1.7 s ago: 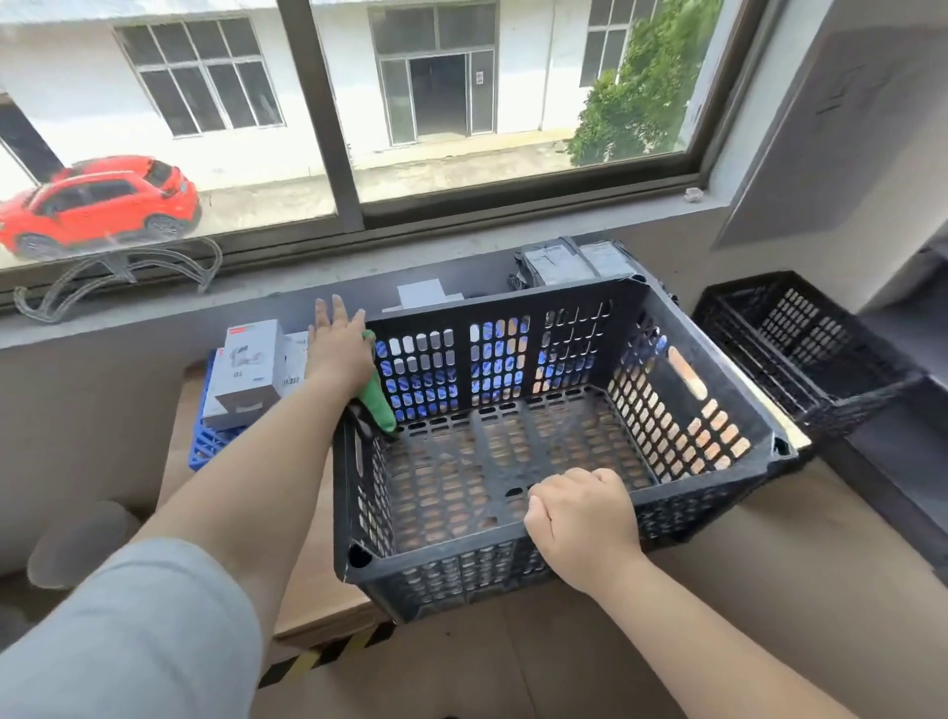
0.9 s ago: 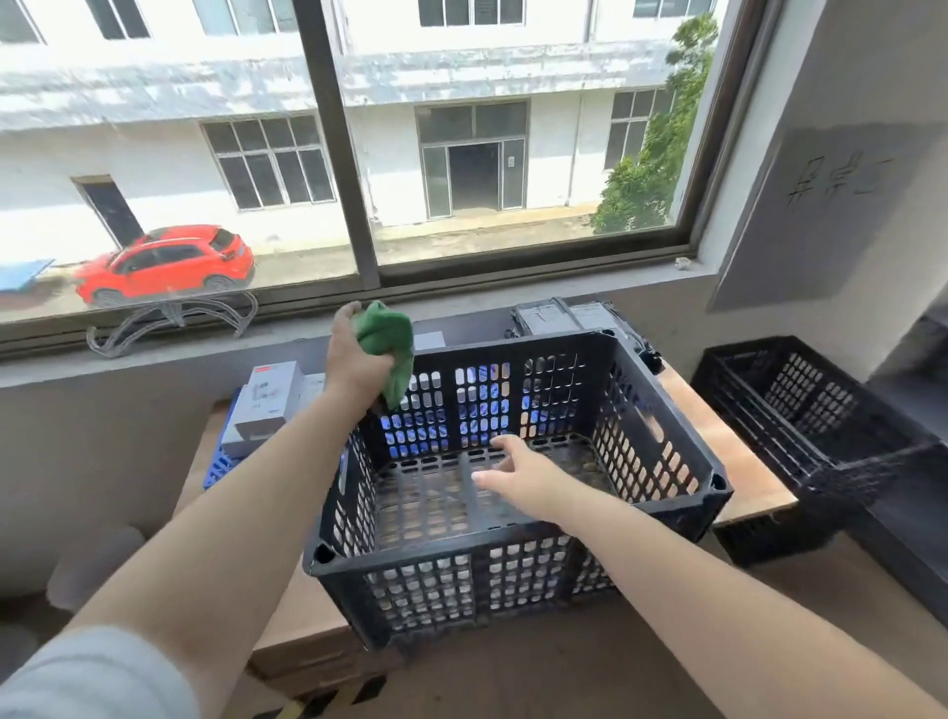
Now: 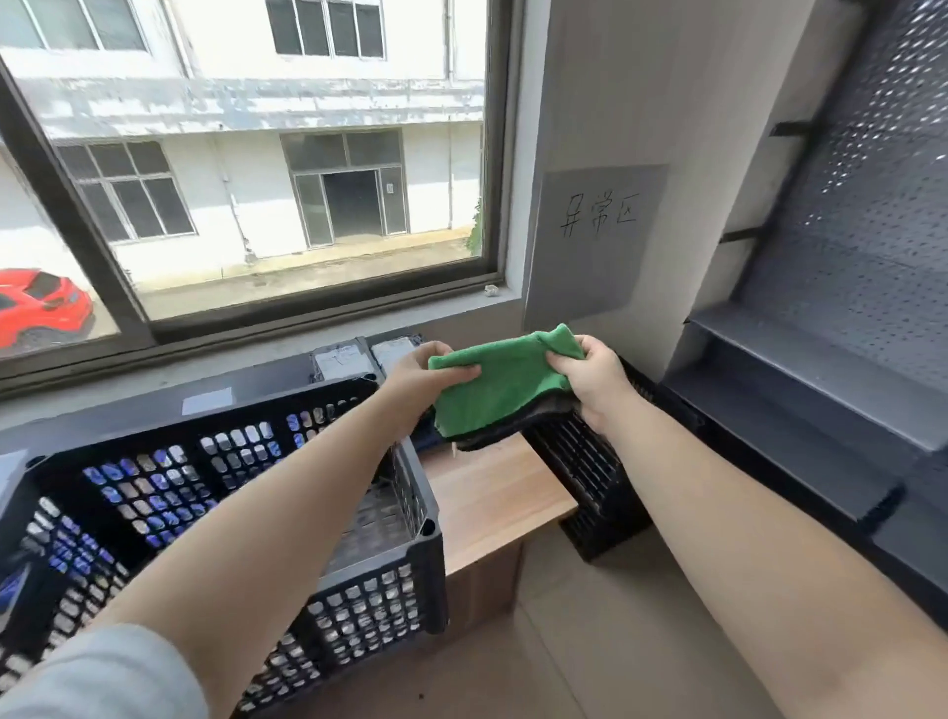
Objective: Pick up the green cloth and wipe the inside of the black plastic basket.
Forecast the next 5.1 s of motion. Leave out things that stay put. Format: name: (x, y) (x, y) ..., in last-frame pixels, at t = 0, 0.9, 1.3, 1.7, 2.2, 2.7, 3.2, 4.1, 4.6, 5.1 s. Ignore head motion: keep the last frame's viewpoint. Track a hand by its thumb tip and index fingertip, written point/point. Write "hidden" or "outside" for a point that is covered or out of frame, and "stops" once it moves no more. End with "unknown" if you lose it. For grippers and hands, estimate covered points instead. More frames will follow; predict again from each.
green cloth: (504, 385) (498, 303) (473, 341) (479, 363) (462, 375) (462, 381) (474, 399) stops
left hand: (480, 376)/(459, 366) (457, 319)/(454, 322) (461, 372)/(459, 373) (487, 392)/(488, 397) (474, 403)/(469, 412) (486, 406)/(465, 412) (484, 389)/(478, 384) (360, 353)/(337, 340) (212, 447)/(202, 411) (131, 518)/(126, 474)
right hand: (543, 357)/(551, 350) (535, 269)/(543, 265) (483, 303)/(477, 297) (471, 334)/(463, 328) (453, 343)/(448, 343) (477, 378)/(461, 370) (496, 379)/(477, 364) (414, 343)/(397, 328) (280, 457)/(272, 417) (320, 493)/(294, 436)

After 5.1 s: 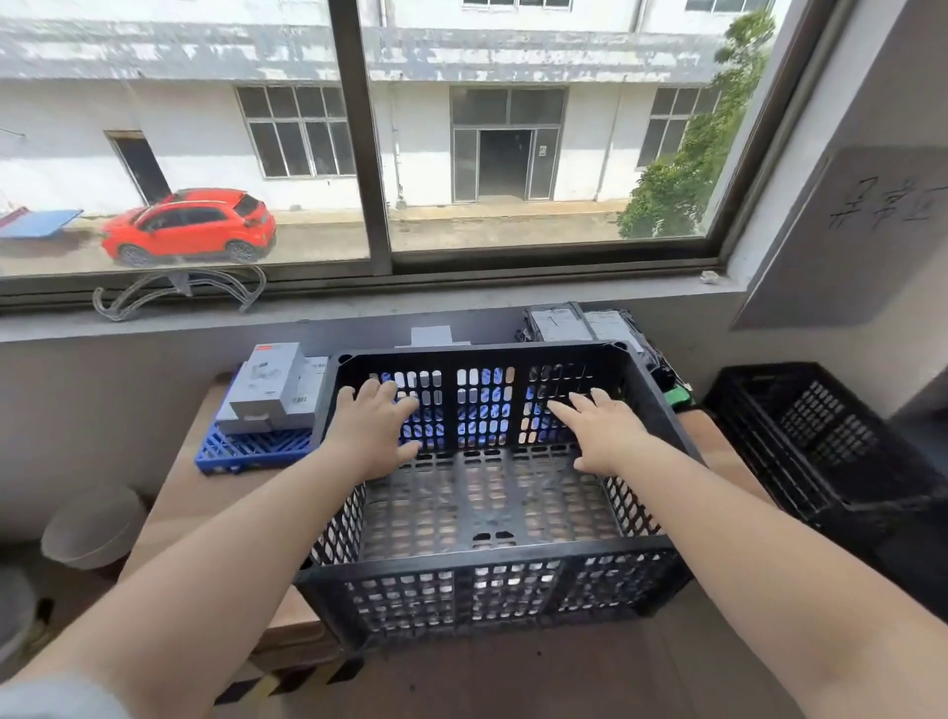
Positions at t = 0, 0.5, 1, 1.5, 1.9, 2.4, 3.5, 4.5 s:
black plastic basket: (492, 497) (492, 497) (492, 497) (492, 497) (492, 497) (488, 490) (499, 496) (598, 501)
left hand: (423, 439)/(415, 397) (474, 470)/(454, 430) (458, 445)/(427, 429) (496, 518)/(455, 517) (473, 549)/(407, 541) (457, 579)/(477, 561) (476, 509)/(440, 526) (560, 485)/(491, 471)
right hand: (576, 461)/(552, 397) (536, 448)/(509, 399) (544, 385)/(497, 355) (510, 389)/(466, 360) (511, 373)/(466, 357) (480, 358)/(472, 355) (511, 354)/(521, 348) (735, 372)/(744, 367)

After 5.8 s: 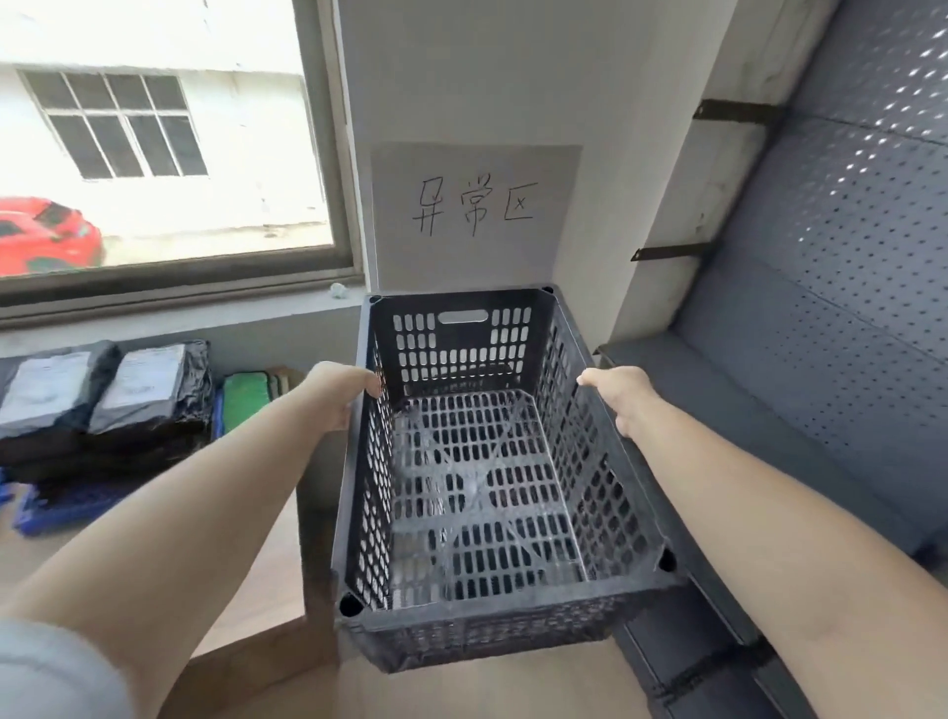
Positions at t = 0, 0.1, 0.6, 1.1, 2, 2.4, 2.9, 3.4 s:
black plastic basket: (486, 474) (495, 459) (497, 387) (509, 372) stops
left hand: (376, 399)/(367, 391) (395, 391)/(393, 384) (425, 354)/(424, 349) (444, 357)/(431, 347) (438, 355)/(442, 344) (438, 359)/(434, 355) (439, 391)/(422, 359) (442, 393)/(427, 358)
right hand: (573, 379)/(592, 379) (578, 372)/(599, 374) (557, 337)/(569, 341) (554, 323)/(560, 329) (567, 338)/(556, 337) (559, 341)/(559, 339) (566, 359)/(569, 335) (571, 357)/(572, 338)

